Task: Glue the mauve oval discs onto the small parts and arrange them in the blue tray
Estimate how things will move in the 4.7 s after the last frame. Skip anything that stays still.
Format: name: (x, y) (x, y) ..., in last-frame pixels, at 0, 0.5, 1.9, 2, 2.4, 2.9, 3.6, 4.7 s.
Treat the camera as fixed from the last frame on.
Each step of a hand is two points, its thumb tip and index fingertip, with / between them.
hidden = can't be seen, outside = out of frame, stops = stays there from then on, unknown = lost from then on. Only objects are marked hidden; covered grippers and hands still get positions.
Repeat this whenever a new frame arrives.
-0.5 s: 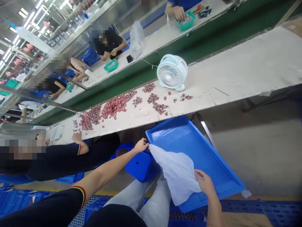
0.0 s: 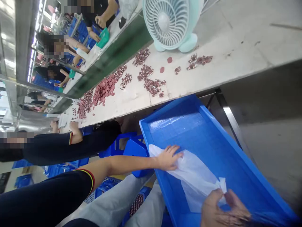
white liner sheet: (193, 177) (190, 175) (196, 152) (197, 153) (197, 151) (195, 156) (196, 152) (192, 151)
left hand: (179, 169)/(185, 156) (180, 158)/(177, 153) (194, 135)/(195, 119) (193, 134)/(194, 117) (193, 134)/(196, 119) (184, 121)/(184, 108) (195, 123)/(193, 108) (170, 127)/(169, 115)
right hand: (216, 188)/(231, 186) (194, 180)/(200, 180) (194, 153)/(205, 145) (204, 159)/(225, 156) (185, 155)/(197, 147) (199, 162)/(210, 154) (218, 171)/(243, 173) (175, 186)/(192, 185)

